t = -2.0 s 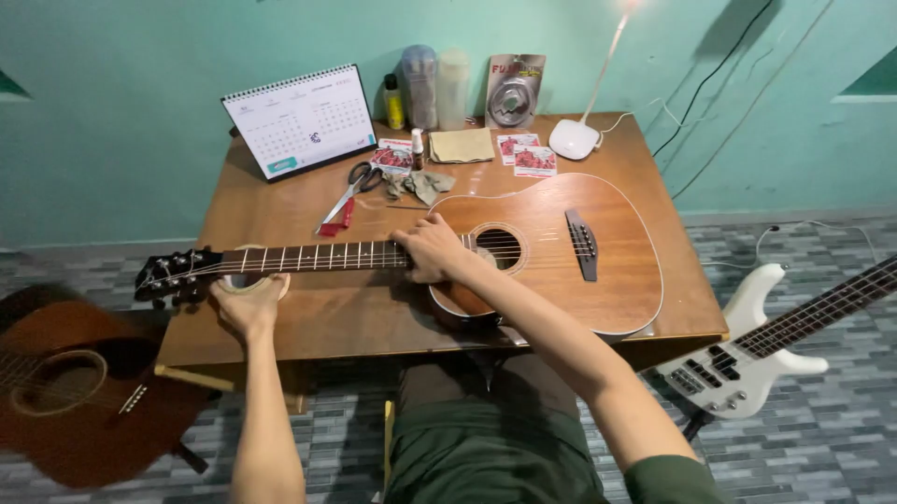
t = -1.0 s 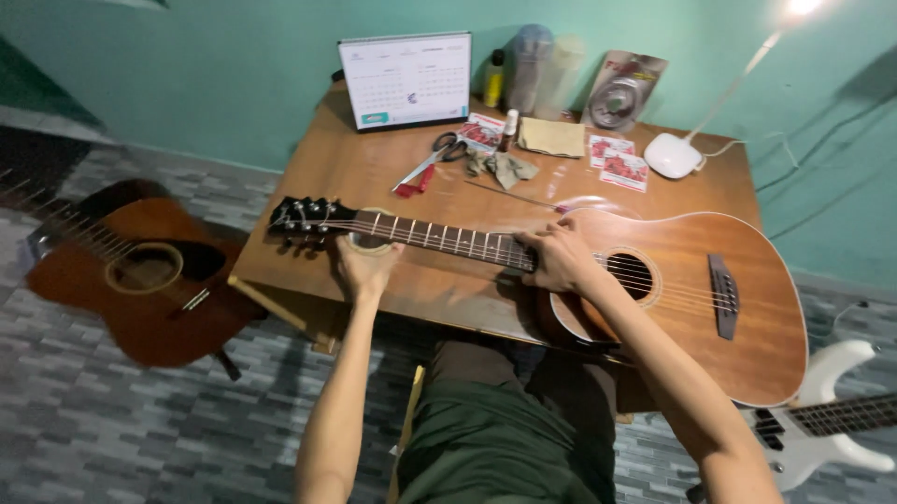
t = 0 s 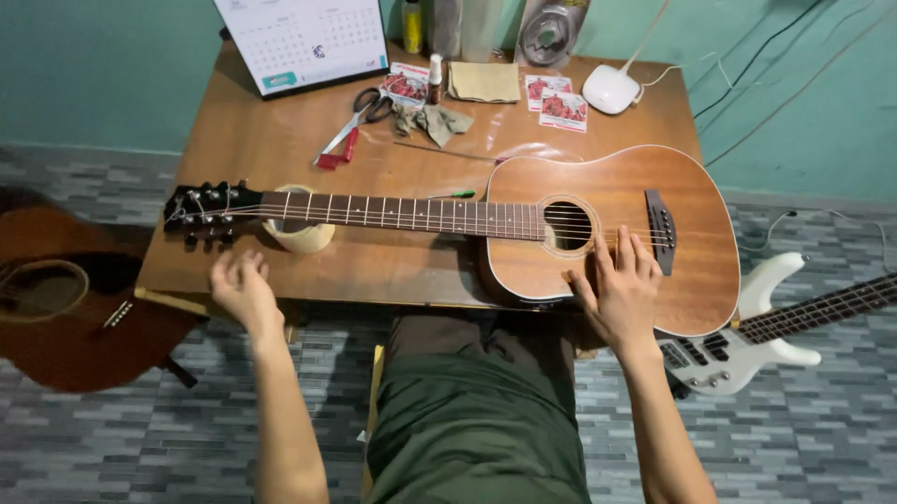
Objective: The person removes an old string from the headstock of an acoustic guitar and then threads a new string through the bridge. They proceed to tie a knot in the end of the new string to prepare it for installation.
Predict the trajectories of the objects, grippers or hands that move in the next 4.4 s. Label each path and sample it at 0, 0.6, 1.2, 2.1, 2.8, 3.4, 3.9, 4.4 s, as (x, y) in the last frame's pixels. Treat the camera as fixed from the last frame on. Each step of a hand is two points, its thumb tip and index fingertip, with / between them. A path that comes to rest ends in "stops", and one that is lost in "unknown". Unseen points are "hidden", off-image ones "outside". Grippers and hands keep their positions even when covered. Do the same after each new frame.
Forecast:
left hand: (249, 257)/(228, 253) (196, 234)/(214, 240) (221, 232)/(239, 250) (212, 234)/(240, 243) (222, 237)/(234, 250) (233, 242)/(223, 237) (262, 250)/(259, 259) (261, 256)/(244, 253)
right hand: (568, 272)/(597, 236) (533, 241)/(558, 201) (532, 242)/(555, 203) (545, 245)/(571, 206) (571, 244)/(578, 232) stops

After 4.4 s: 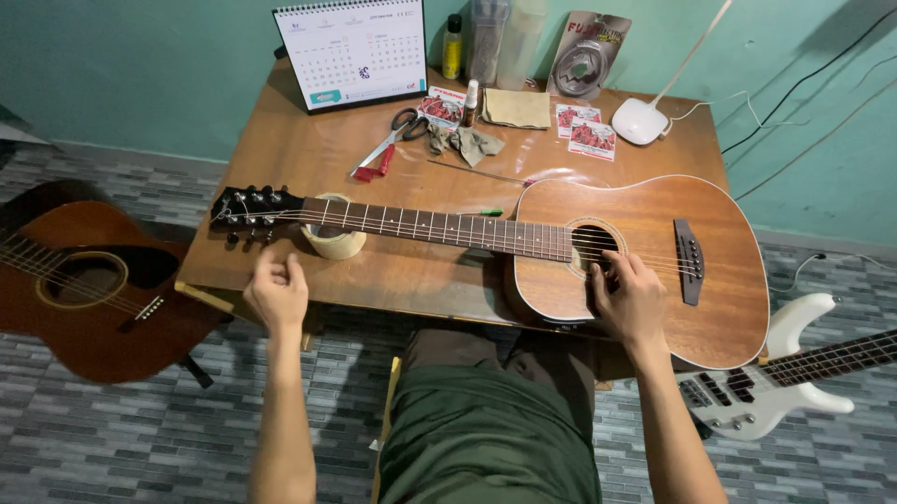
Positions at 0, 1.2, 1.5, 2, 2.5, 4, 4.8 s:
left hand: (295, 259)/(281, 254) (290, 259)/(264, 240) (281, 252)/(259, 237) (277, 244)/(266, 245) (263, 237)/(267, 239) (238, 189)/(275, 205) (272, 247)/(266, 243)

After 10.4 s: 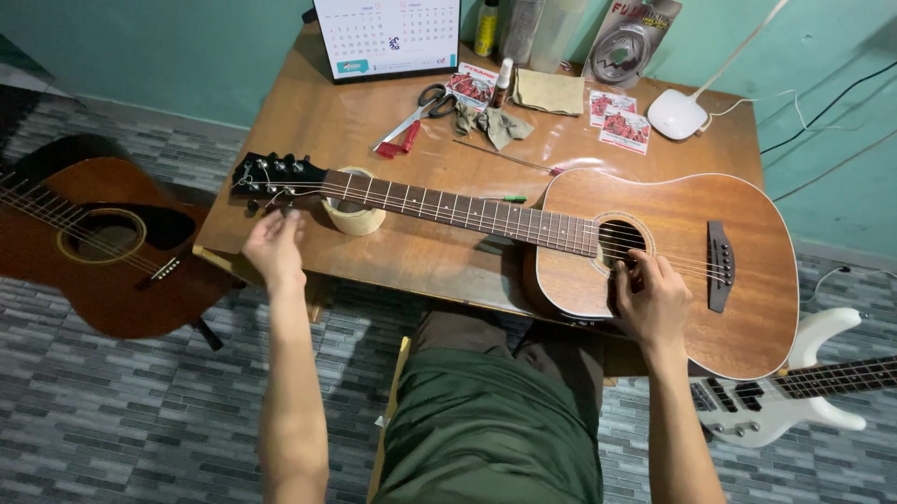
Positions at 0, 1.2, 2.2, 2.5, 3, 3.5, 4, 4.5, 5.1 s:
bronze guitar string: hidden hidden (446, 220) (442, 221) (446, 224) (448, 247) (457, 236) (459, 235) (456, 255)
left hand: (298, 210)/(283, 211) (291, 205)/(277, 199) (271, 193)/(268, 189) (268, 193)/(270, 189) (268, 193)/(271, 190) (283, 192)/(281, 184) (296, 186)/(295, 184) stops
right hand: (619, 265)/(627, 252) (617, 265)/(626, 252) (625, 260)/(628, 256) (600, 260)/(601, 257) (614, 261)/(613, 260) (601, 267)/(598, 263) (614, 263)/(607, 258) (621, 269)/(614, 265) (591, 270)/(599, 266)

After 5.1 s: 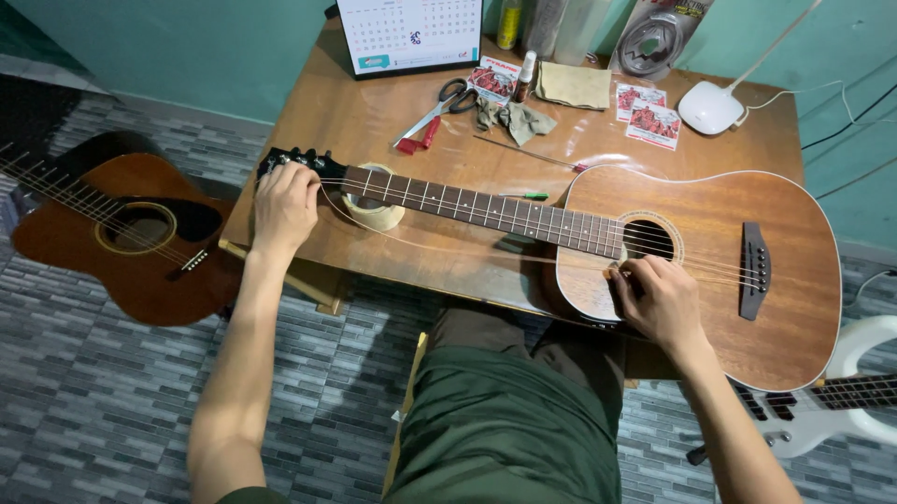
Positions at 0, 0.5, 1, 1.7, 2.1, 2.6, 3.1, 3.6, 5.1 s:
bronze guitar string: (474, 253) (474, 253) (477, 258) (477, 269) (475, 264) (478, 263) (476, 259) (483, 258) (632, 342)
left hand: (316, 182)/(314, 181) (317, 184)/(315, 182) (324, 181)/(322, 180) (331, 176)/(329, 174) (308, 160)/(317, 156) (317, 180)/(316, 181) (322, 170)/(326, 168) (320, 190)/(324, 197) (554, 328)/(554, 324)
right hand: (613, 271)/(621, 267) (611, 272)/(618, 268) (610, 273)/(617, 269) (611, 276)/(617, 268) (609, 273)/(616, 268) (610, 273)/(617, 268) (610, 275)/(614, 268) (610, 275)/(616, 268) (590, 404)/(570, 317)

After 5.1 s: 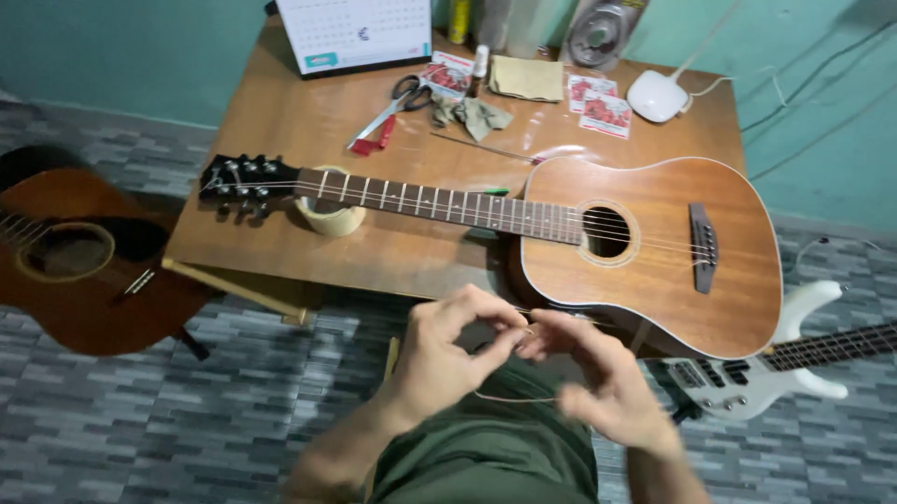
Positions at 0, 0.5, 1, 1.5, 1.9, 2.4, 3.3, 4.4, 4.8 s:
bronze guitar string: (596, 336) (609, 333) (594, 343) (593, 350) (596, 349) (601, 349) (635, 353) (667, 370) (639, 362)
left hand: (519, 328)/(519, 326) (555, 392)/(546, 388) (552, 422)/(542, 415) (544, 429)/(543, 421) (551, 434)/(542, 429) (549, 432)/(539, 424) (508, 389)/(496, 387) (489, 390)/(473, 405) (465, 400)/(443, 416)
right hand: (559, 403)/(535, 315) (576, 392)/(564, 383) (562, 434)/(565, 419) (549, 431)/(549, 424) (563, 440)/(565, 427) (556, 433)/(567, 420) (523, 399)/(535, 385) (494, 386)/(496, 413) (469, 397)/(472, 421)

